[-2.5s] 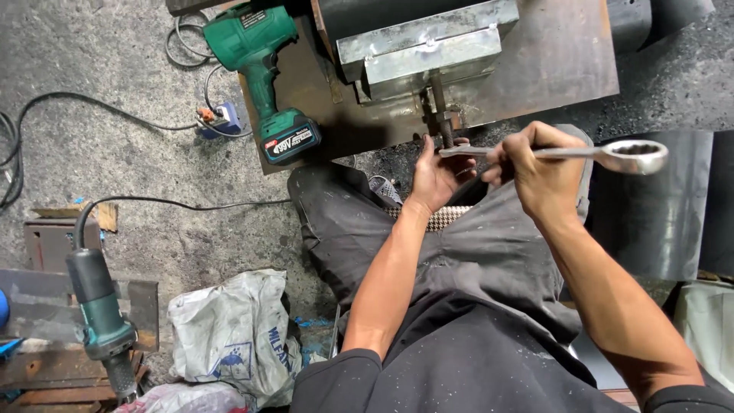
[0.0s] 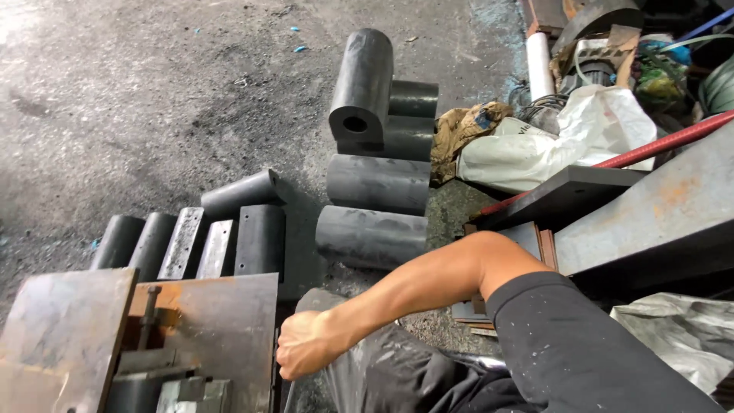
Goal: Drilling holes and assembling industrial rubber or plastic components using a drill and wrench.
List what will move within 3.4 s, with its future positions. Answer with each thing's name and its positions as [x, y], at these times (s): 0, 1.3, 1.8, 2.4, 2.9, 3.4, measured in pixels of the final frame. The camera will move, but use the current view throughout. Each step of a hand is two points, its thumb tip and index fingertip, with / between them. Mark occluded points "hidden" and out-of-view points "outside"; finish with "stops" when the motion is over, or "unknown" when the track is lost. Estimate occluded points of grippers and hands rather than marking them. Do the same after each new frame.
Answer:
silver combination wrench: hidden outside outside outside outside [304, 324]
long threaded clamp bolt: hidden outside outside outside outside [242, 412]
left hand: outside/[272, 396] outside/[263, 411] outside outside outside outside/[260, 399]
right hand: [301, 364]/[301, 360] outside outside outside outside [315, 291]/[310, 278]

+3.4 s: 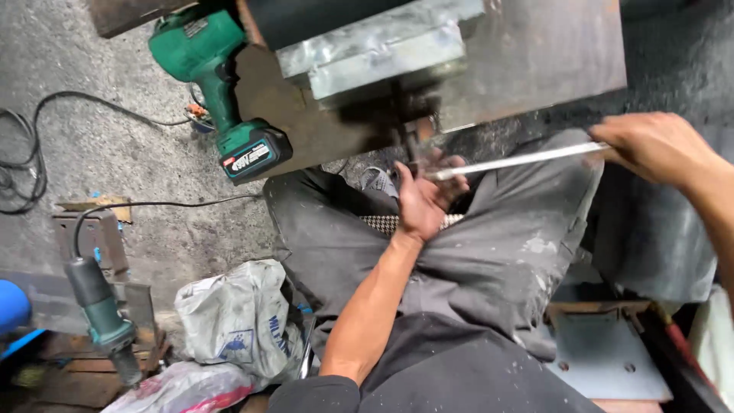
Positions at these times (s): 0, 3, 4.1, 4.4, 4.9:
silver combination wrench: [530, 158] [517, 166] [566, 163] [524, 152] [519, 189]
long threaded clamp bolt: [407, 128] [440, 118] [455, 110] [434, 107] [427, 112]
left hand: [395, 163]/[440, 151] [396, 163]/[433, 155] [394, 159]/[423, 155] [400, 158]/[422, 155] [395, 158]/[427, 159]
right hand: [591, 160]/[607, 143] [586, 164]/[612, 159] [627, 188]/[651, 170] [581, 154]/[606, 142] [597, 230]/[637, 227]

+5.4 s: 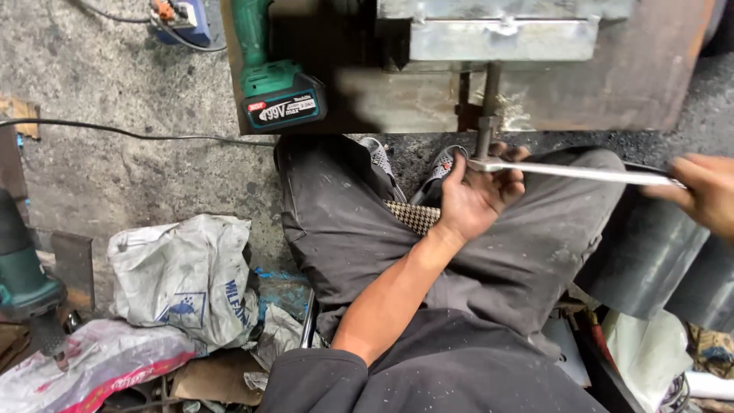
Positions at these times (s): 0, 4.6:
long threaded clamp bolt: [489, 112] [505, 98]
left hand: [457, 150]/[504, 148] [524, 150]/[514, 132]
right hand: [654, 195]/[687, 187] [626, 173]/[649, 168]

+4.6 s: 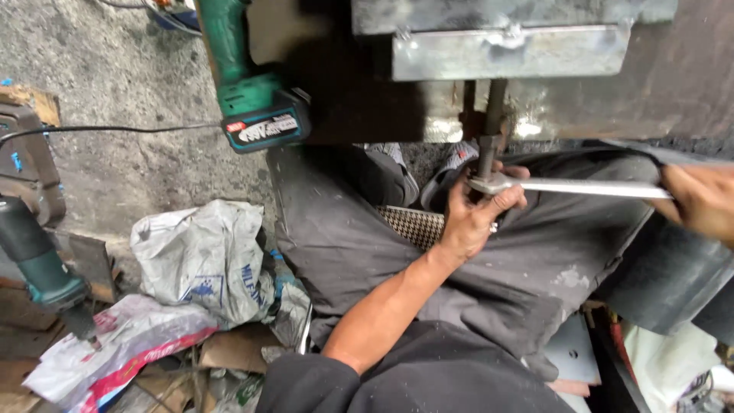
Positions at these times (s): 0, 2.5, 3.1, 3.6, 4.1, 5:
silver combination wrench: [591, 188] [606, 239] [594, 206] [596, 218] [598, 230] [593, 231]
long threaded clamp bolt: [492, 132] [460, 153] [455, 150] [467, 145] [477, 141] [469, 133]
left hand: [510, 191]/[501, 168] [479, 204]/[484, 203] [482, 213]/[491, 198] [469, 189]/[491, 193] [487, 199]/[491, 188] [485, 205]/[498, 195]
right hand: [642, 196]/[670, 193] [656, 295]/[686, 300] [646, 224]/[671, 221] unknown

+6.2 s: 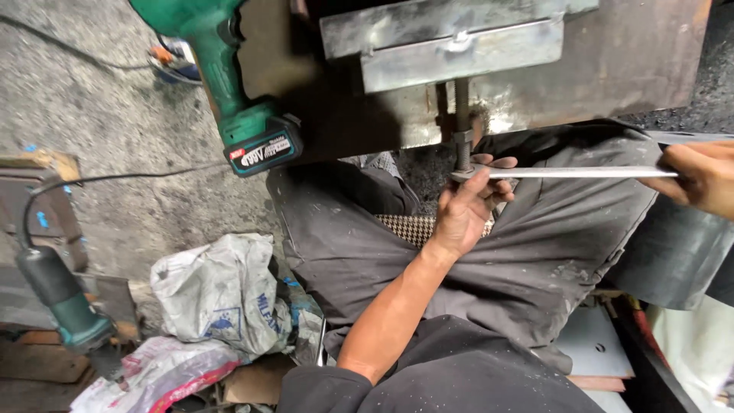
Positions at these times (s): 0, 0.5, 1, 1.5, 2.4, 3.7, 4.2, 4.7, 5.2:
silver combination wrench: [579, 172] [554, 161] [554, 159] [539, 167] [724, 23] hidden outside stops
long threaded clamp bolt: [462, 128] [463, 136] [469, 138] [471, 153] [529, 153] stops
rusty steel lever bar: hidden hidden hidden hidden hidden hidden [582, 50] [549, 75] [506, 73]
left hand: [480, 174]/[488, 158] [483, 175]/[485, 159] [490, 177]/[489, 163] [488, 183]/[490, 171] [448, 222]/[451, 209] unknown
right hand: [656, 185]/[683, 189] [611, 153]/[646, 144] [603, 154]/[631, 139] [597, 163]/[621, 149] [712, 103]/[720, 108] unknown

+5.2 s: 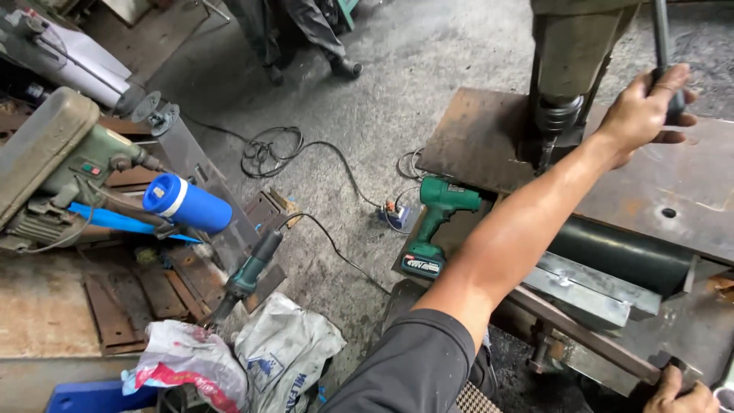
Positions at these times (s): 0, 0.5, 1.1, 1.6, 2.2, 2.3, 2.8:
rusty steel lever bar: [573, 330] [572, 320] [558, 319] [550, 306] stops
drill feed handle with black grip: [665, 78] [662, 68] [649, 72] [664, 58] hidden hidden hidden
left hand: [683, 69]/[687, 83] [682, 64]/[685, 77] [665, 73]/[667, 83] [667, 53]/[684, 62] [653, 107]/[690, 103] [616, 176]/[635, 180] [449, 228]/[461, 224]
right hand: [672, 382]/[691, 391] [666, 366]/[687, 375] [664, 361]/[687, 371] [682, 304]/[686, 299] [605, 79]/[605, 66] [602, 72]/[604, 64] [602, 88]/[602, 86]

